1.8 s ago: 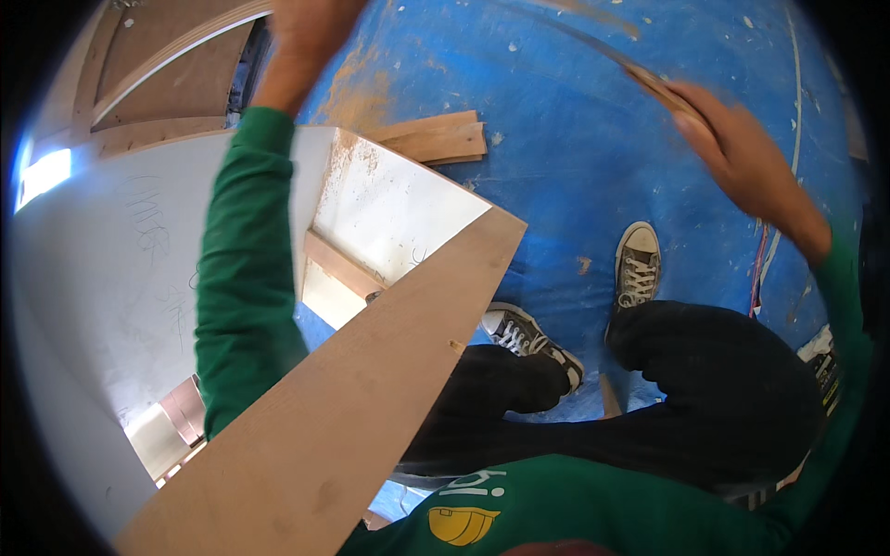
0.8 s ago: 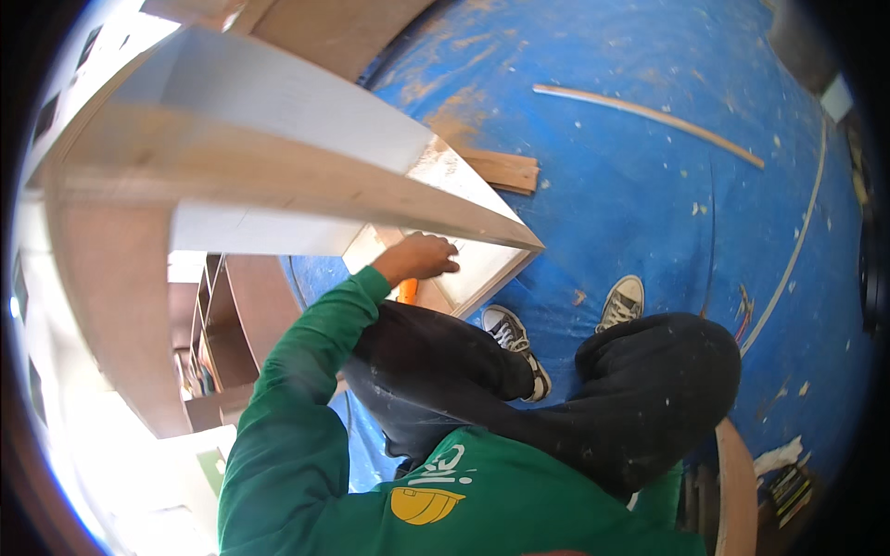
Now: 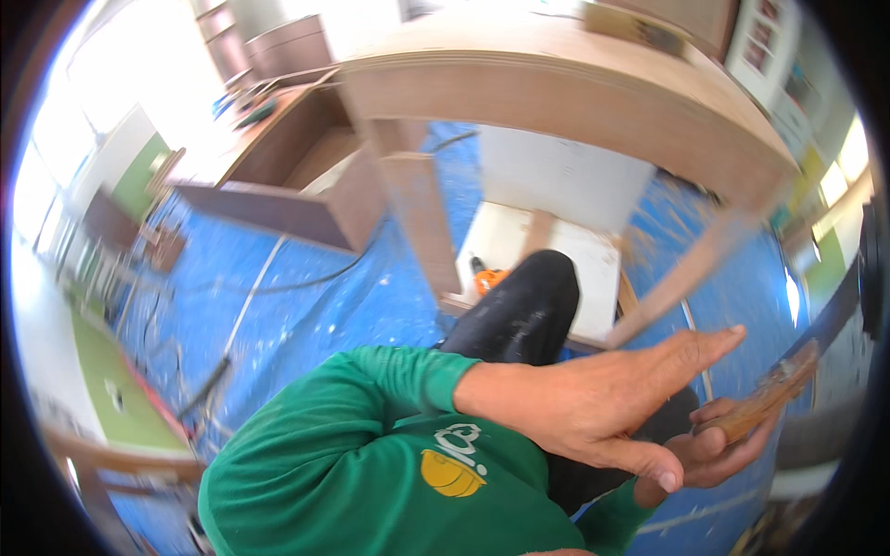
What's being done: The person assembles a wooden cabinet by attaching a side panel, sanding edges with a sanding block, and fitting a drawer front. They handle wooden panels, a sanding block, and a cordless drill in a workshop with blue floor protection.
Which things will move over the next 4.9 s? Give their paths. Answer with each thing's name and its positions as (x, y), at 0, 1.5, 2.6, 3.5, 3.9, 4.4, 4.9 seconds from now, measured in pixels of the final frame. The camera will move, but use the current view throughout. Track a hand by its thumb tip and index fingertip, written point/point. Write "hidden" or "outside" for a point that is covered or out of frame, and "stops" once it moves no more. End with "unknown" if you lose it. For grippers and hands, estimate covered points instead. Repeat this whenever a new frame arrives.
hand saw with wooden handle: (814, 341) (372, 216) (294, 262) stops
wooden hand plane (sanding block): (636, 29) (636, 29) (636, 29) (601, 39) (586, 44) (750, 126) (852, 209)
left hand: (662, 487)/(724, 327) (353, 253)/(361, 261) (339, 289)/(339, 307) (569, 1)/outside (550, 35)/(532, 18) (723, 111)/(733, 83) (850, 179)/(853, 170)
right hand: (727, 440)/(770, 402) (719, 420)/(754, 410) (733, 411)/(757, 400) (710, 328)/(741, 313) (687, 354)/(699, 356) (845, 229)/(832, 248) unknown

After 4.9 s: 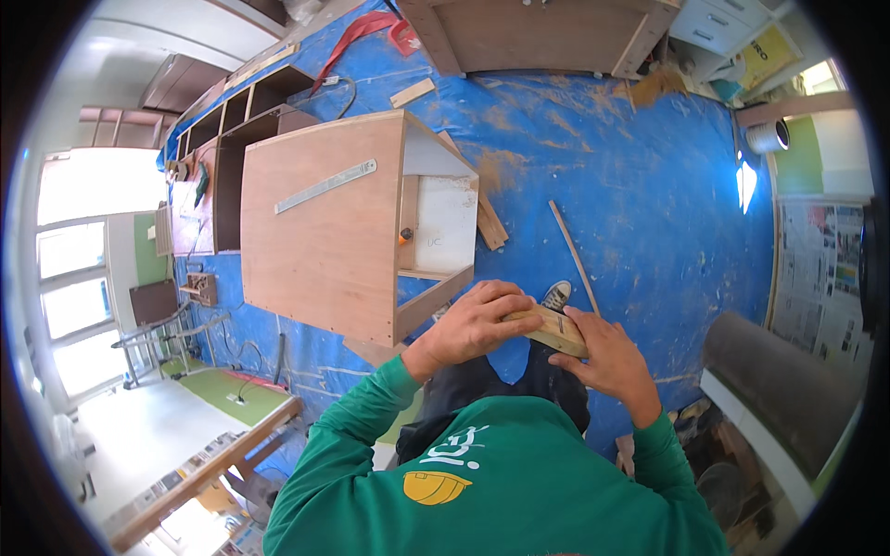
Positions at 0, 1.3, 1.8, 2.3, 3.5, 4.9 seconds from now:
wooden hand plane (sanding block): (545, 328) (533, 92) (502, 97) (481, 90) (489, 174) (487, 179)
left hand: (510, 329)/(538, 317) (494, 102)/(476, 82) (335, 88)/(318, 78) (450, 60)/(434, 50) (306, 137)/(305, 142) (289, 142)/(292, 151)
right hand: (552, 360)/(571, 311) (502, 65)/(508, 86) (478, 74)/(478, 85) (473, 69)/(449, 55) (479, 161)/(475, 173) (481, 167)/(474, 175)

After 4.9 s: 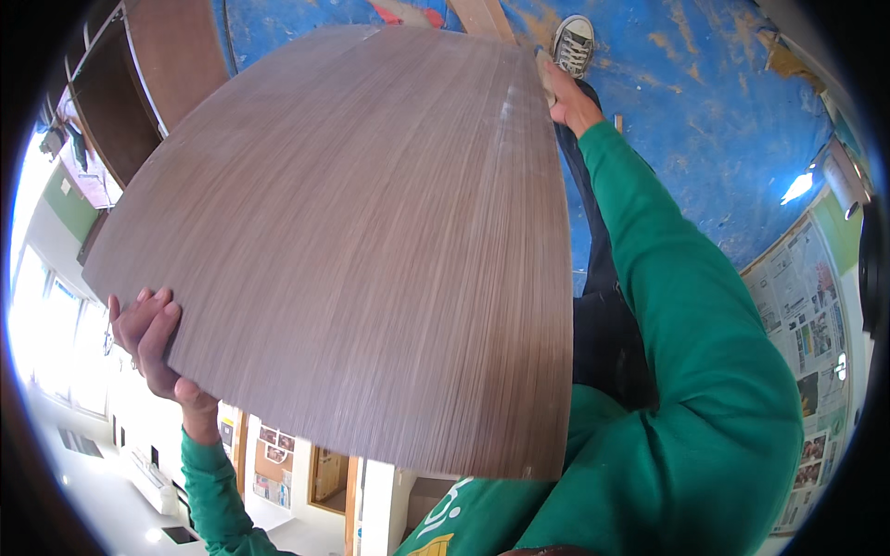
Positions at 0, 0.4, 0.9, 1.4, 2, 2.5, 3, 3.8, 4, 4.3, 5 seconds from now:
wooden hand plane (sanding block): (544, 75) (553, 112) (550, 95) (549, 92) (560, 143) (552, 106) (548, 82) (546, 78) (547, 79) (560, 131) (565, 151)
left hand: (185, 389)/(172, 314) (195, 380)/(184, 305) (183, 382)/(179, 308) (186, 382)/(177, 309) (198, 368)/(187, 293) (185, 374)/(182, 304) (193, 395)/(179, 316) (190, 381)/(182, 309) (188, 382)/(181, 309) (202, 361)/(189, 292) (200, 335)/(184, 282)
right hand: (543, 63)/(524, 66) (551, 90)/(531, 94) (550, 76)/(531, 81) (549, 72)/(532, 77) (560, 118)/(532, 121) (549, 82)/(530, 89) (544, 68)/(527, 74) (543, 58)/(527, 64) (543, 63)/(525, 70) (559, 110)/(534, 112) (565, 125)/(536, 130)

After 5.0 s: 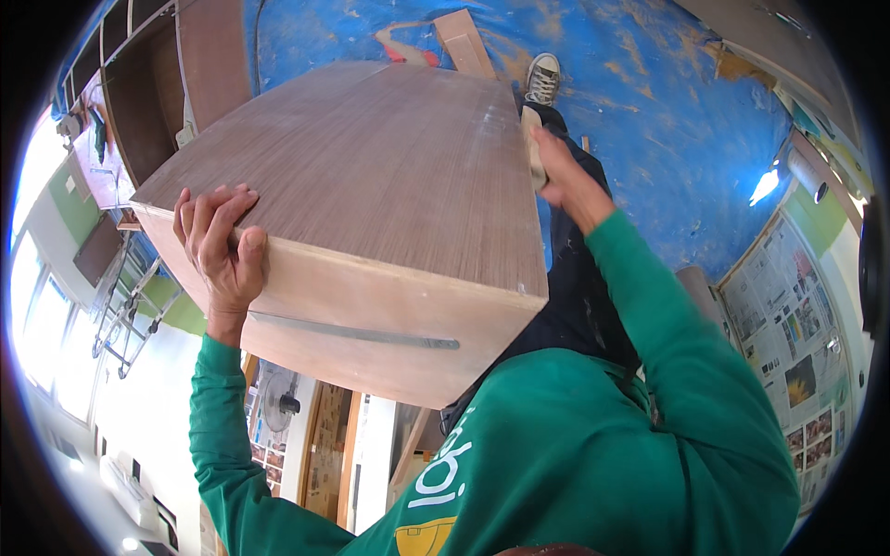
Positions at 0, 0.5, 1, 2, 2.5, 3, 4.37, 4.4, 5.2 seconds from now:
wooden hand plane (sanding block): (533, 147) (521, 102) (522, 104) (539, 177) (693, 256) (667, 277) (530, 124) (531, 128) (548, 216)
left hand: (261, 224)/(249, 196) (230, 274)/(230, 229) (238, 281)/(230, 233) (262, 212)/(254, 195) (264, 194)/(257, 187) (272, 196)/(261, 185) (265, 204)/(257, 192) (263, 204)/(257, 193) (269, 211)/(257, 199)
right hand: (531, 126)/(511, 134) (516, 87)/(503, 94) (518, 93)/(506, 97) (542, 156)/(516, 156) (710, 241)/(674, 245) (688, 260)/(658, 270) (521, 102)/(503, 111) (521, 105)/(502, 115) (553, 192)/(523, 193)

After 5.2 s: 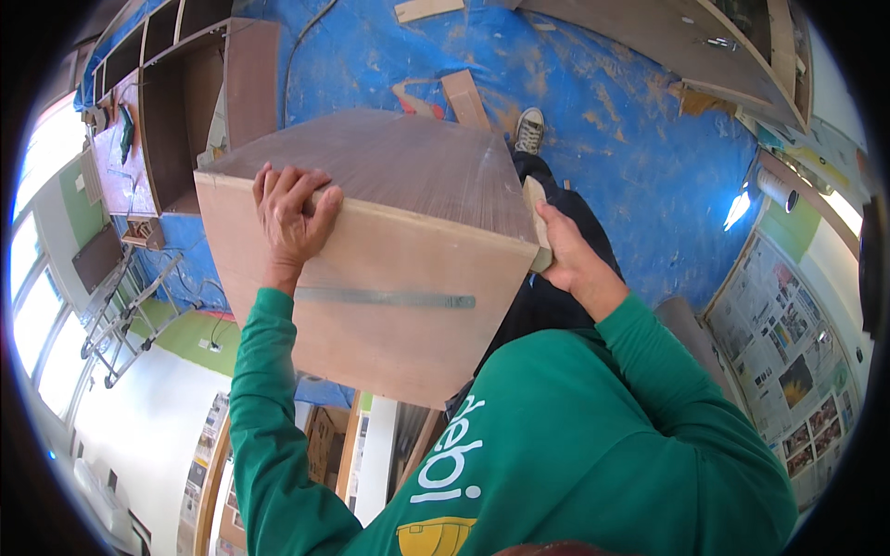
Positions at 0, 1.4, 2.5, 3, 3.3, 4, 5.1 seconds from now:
wooden hand plane (sanding block): (537, 222) (532, 200) (526, 180) (534, 210) (529, 186) (545, 221) (546, 248)
right hand: (539, 203)/(517, 207) (532, 183)/(511, 188) (523, 164)/(506, 171) (536, 187)/(514, 197) (531, 174)/(511, 180) (551, 199)/(529, 216) (552, 221)/(529, 243)

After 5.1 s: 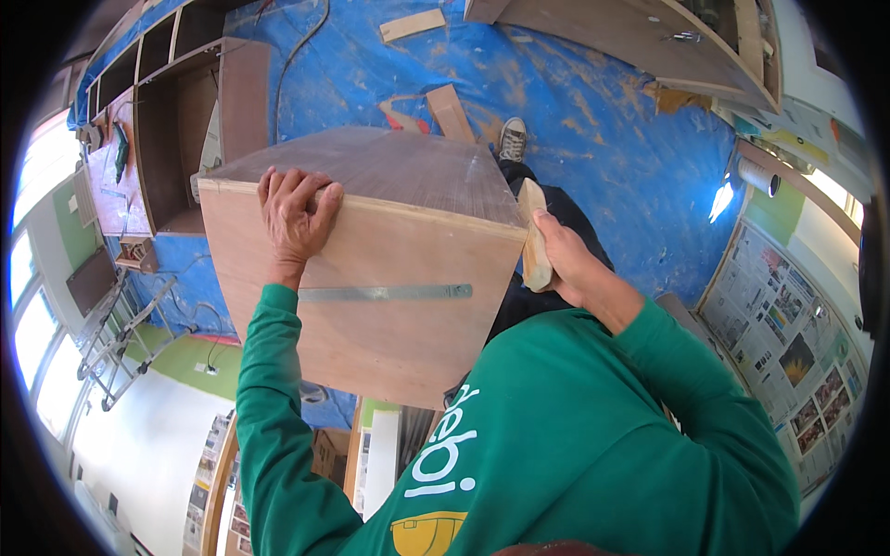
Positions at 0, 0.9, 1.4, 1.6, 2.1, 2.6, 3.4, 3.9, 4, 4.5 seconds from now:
wooden hand plane (sanding block): (534, 235) (613, 264) (571, 230) (533, 203) (502, 168) (494, 152) (502, 175) (516, 207) (514, 203) (495, 156)
left hand: (333, 183)/(326, 180) (335, 177)/(325, 179) (332, 179)/(326, 178) (331, 187)/(324, 184) (324, 209)/(315, 195) (300, 232)/(291, 216) (322, 210)/(305, 207) (302, 228)/(295, 217) (307, 227)/(300, 217) (293, 231)/(285, 216)
right hand: (537, 208)/(517, 233) (629, 242)/(600, 265) (578, 215)/(561, 228) (537, 189)/(526, 197) (502, 155)/(491, 162) (492, 142)/(483, 150) (500, 163)/(488, 168) (515, 189)/(497, 202) (514, 187)/(497, 199) (493, 145)/(483, 152)

